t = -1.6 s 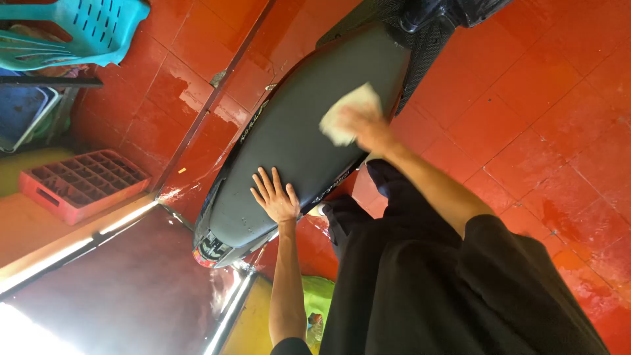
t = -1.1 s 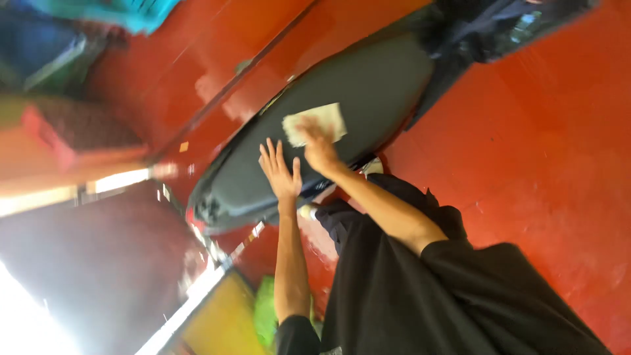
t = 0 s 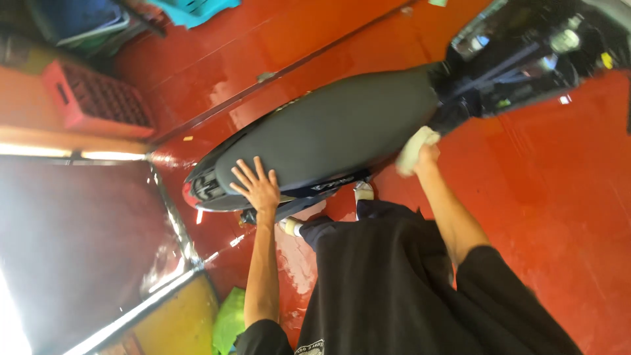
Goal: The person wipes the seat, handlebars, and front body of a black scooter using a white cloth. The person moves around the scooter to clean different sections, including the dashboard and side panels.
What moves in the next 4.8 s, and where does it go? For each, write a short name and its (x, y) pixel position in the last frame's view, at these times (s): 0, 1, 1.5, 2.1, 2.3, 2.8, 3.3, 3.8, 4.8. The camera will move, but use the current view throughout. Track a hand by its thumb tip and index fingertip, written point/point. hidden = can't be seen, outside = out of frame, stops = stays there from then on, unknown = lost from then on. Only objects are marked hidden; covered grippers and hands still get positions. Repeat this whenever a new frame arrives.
white cloth: (417, 151) (366, 152) (372, 140) (336, 108) (270, 139) (275, 176) (419, 170) (427, 121) (430, 79)
left hand: (273, 172)/(257, 158) (363, 157)/(362, 158) (375, 144)/(369, 136) (269, 231)/(274, 224) (241, 282)/(250, 275) (255, 211)/(261, 208) (325, 154)/(324, 141) (364, 151)/(365, 131) (366, 152)/(362, 130)
right hand: (427, 132)/(425, 136) (367, 143)/(383, 116) (388, 133)/(398, 112) (333, 122)/(338, 113) (261, 145)/(250, 135) (284, 183)/(266, 179) (418, 169)/(424, 166) (424, 122)/(432, 121) (434, 84)/(432, 84)

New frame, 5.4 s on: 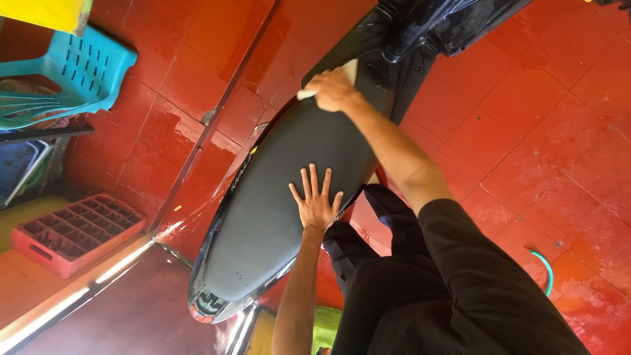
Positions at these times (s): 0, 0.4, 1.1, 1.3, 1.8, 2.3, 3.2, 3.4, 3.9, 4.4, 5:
white cloth: (333, 79) (280, 136) (384, 87) (381, 143) (297, 271) (313, 301) (342, 259) (374, 181) (333, 204) (409, 178) (344, 231)
left hand: (341, 193)/(326, 169) (339, 194)/(328, 171) (340, 194)/(324, 171) (331, 205)/(323, 184) (239, 305)/(234, 300) (288, 313)/(299, 303) (354, 301)/(351, 273) (302, 233)/(284, 224) (294, 224)/(271, 216) (288, 237)/(268, 226) (296, 246)/(280, 228)
right hand: (323, 92)/(309, 89) (274, 148)/(254, 152) (384, 103)/(390, 75) (371, 158)/(385, 141) (293, 276)/(302, 257) (315, 303)/(314, 286) (328, 244)/(333, 229) (359, 189)/(372, 177) (335, 219)/(333, 195) (400, 190)/(417, 176) (336, 227)/(335, 230)

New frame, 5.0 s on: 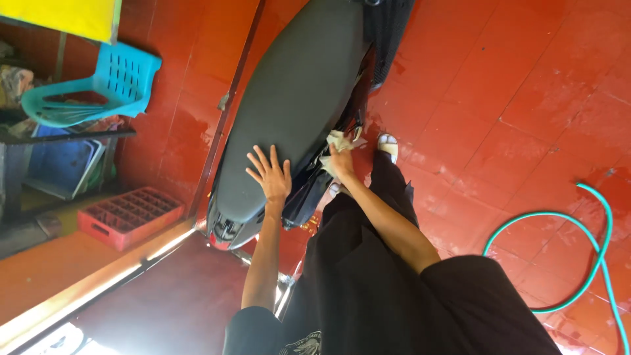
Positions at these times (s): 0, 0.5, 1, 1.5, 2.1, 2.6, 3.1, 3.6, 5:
white cloth: (337, 151) (310, 124) (337, 124) outside outside outside outside outside outside
left hand: (289, 161)/(271, 146) (289, 152)/(270, 138) (289, 154)/(267, 139) (331, 116)/(311, 86) (335, 72)/(313, 62) (335, 72)/(311, 63) (334, 69)/(312, 59) (332, 65)/(312, 58) outside
right hand: (327, 144)/(331, 154) (310, 135)/(304, 115) (346, 112)/(340, 108) outside outside outside outside outside outside

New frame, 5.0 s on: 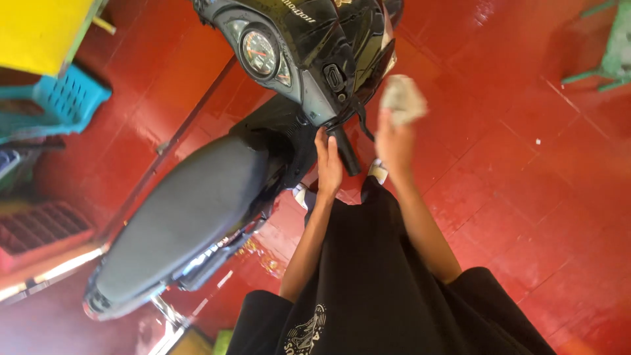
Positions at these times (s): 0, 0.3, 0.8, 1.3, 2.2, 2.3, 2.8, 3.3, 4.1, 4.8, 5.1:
white cloth: (402, 100) (365, 107) (377, 141) (419, 62) (396, 53) (395, 63) (354, 45) (371, 23) outside (317, 6) outside
left hand: (332, 136)/(322, 126) (339, 134)/(326, 128) (339, 132)/(332, 128) (332, 141)/(324, 140) (346, 123)/(331, 119) (344, 116)/(340, 105) (342, 113)/(333, 105) (359, 69)/(338, 72) (350, 50)/(337, 64) (344, 42)/(340, 56) (343, 41)/(351, 55)
right hand: (383, 113)/(381, 115) (354, 101)/(358, 121) (369, 132)/(379, 150) (403, 67)/(399, 80) (387, 56)/(388, 72) (390, 50)/(389, 72) (357, 63)/(338, 38) (352, 35)/(362, 13) (325, 5)/outside (311, 27)/(307, 17) outside

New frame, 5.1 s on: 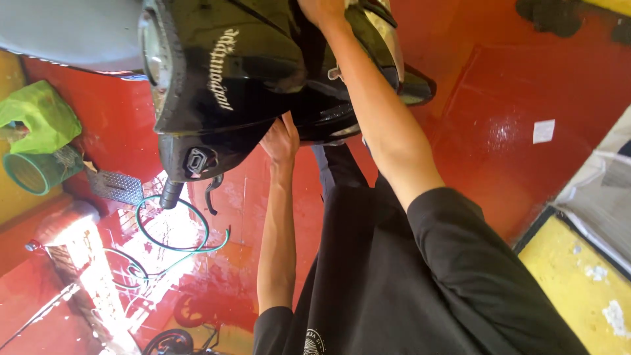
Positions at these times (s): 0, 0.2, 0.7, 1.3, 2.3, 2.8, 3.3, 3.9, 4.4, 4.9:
white cloth: (349, 41) (360, 44) (387, 52) (386, 72) (398, 53) (423, 56) (408, 51) (416, 71) (422, 86) (373, 134)
left hand: (285, 110)/(283, 122) (289, 107)/(284, 118) (283, 110)/(274, 116) (286, 111)/(263, 109) (279, 112)/(276, 127) (280, 119)/(276, 123) (263, 130)/(249, 121) (255, 128)/(239, 118) (254, 132)/(245, 119) (289, 126)/(285, 125)
right hand: (325, 3)/outside (356, 17)/outside (370, 44)/(366, 53) (363, 77)/(386, 53) (418, 39)/(415, 42) (420, 67)/(424, 63) (403, 87)/(396, 55) (374, 110)/(370, 106) (418, 95)/(428, 78) (380, 131)/(384, 131)

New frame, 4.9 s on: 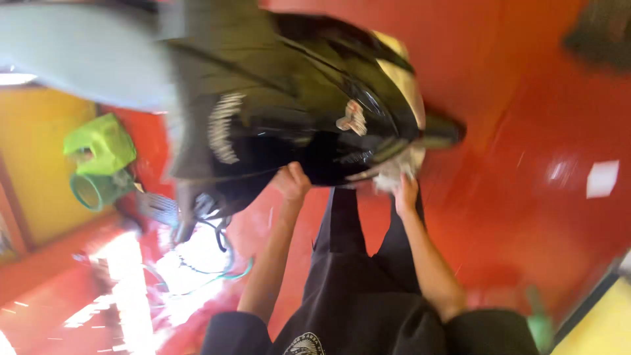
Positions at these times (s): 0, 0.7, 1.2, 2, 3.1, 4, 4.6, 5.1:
white cloth: (395, 174) (215, 111) (197, 94) (256, 180) (223, 210) (227, 255) (230, 137) (211, 33)
left hand: (294, 165)/(290, 164) (282, 255)/(278, 243) (186, 261)/(166, 252) (204, 242)/(177, 229) (206, 228)/(170, 223) (203, 233)/(168, 223) (221, 200)/(183, 188) (234, 178)/(187, 158)
right hand: (403, 170)/(409, 171) (220, 147)/(204, 114) (215, 116)/(183, 82) (249, 200)/(270, 159) (220, 222)/(209, 211) (254, 265)/(216, 263) (222, 160)/(207, 124) (215, 63)/(164, 19)

